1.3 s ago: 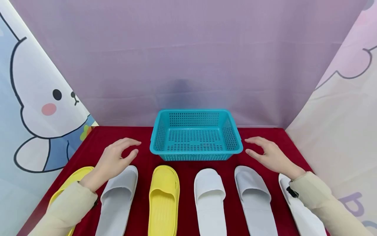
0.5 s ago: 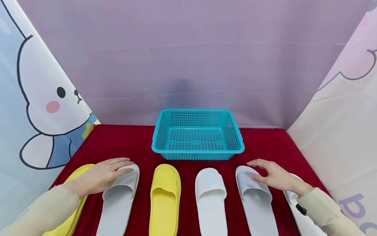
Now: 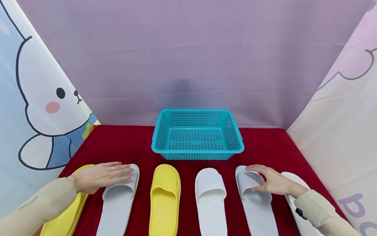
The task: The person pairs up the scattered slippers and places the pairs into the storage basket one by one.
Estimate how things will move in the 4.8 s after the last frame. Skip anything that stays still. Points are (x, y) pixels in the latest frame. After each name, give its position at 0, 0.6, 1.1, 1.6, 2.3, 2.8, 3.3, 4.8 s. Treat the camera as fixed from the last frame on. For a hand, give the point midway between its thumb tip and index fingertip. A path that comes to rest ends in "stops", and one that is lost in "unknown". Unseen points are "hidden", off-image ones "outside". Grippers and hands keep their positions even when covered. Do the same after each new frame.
light gray slipper: (118, 201) (118, 198) (119, 198) (118, 198) (119, 198) (126, 193) (141, 187) (166, 139)
light gray slipper: (257, 201) (256, 201) (256, 200) (256, 200) (259, 199) (263, 196) (264, 190) (243, 151)
left hand: (116, 183) (122, 188) (124, 190) (120, 190) (116, 192) (121, 186) (129, 181) (156, 141)
right hand: (248, 180) (246, 181) (245, 182) (246, 182) (249, 178) (253, 173) (257, 163) (258, 128)

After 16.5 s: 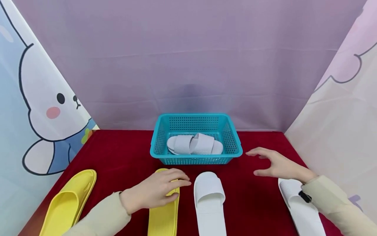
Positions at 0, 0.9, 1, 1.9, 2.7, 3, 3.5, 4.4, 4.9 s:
white slipper: (210, 206) (210, 206) (210, 204) (211, 205) (213, 201) (217, 199) (218, 192) (194, 156) (184, 146)
white slipper: (302, 209) (302, 209) (302, 206) (300, 204) (292, 193) (288, 186) (278, 174) (259, 153) (245, 144)
left hand: (183, 191) (209, 196) (210, 197) (211, 200) (211, 197) (213, 196) (210, 187) (187, 156) (175, 146)
right hand: (250, 164) (286, 186) (287, 187) (291, 192) (285, 180) (282, 174) (276, 159) (266, 137) (261, 128)

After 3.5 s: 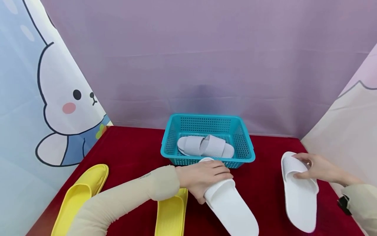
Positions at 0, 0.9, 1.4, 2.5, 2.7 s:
white slipper: (228, 199) (205, 160) (195, 148) (199, 140) (200, 140)
white slipper: (300, 189) (277, 163) (264, 153) (243, 139) (239, 137)
left hand: (219, 192) (197, 158) (186, 147) (189, 140) (191, 139)
right hand: (292, 167) (282, 144) (277, 134) (258, 121) (252, 120)

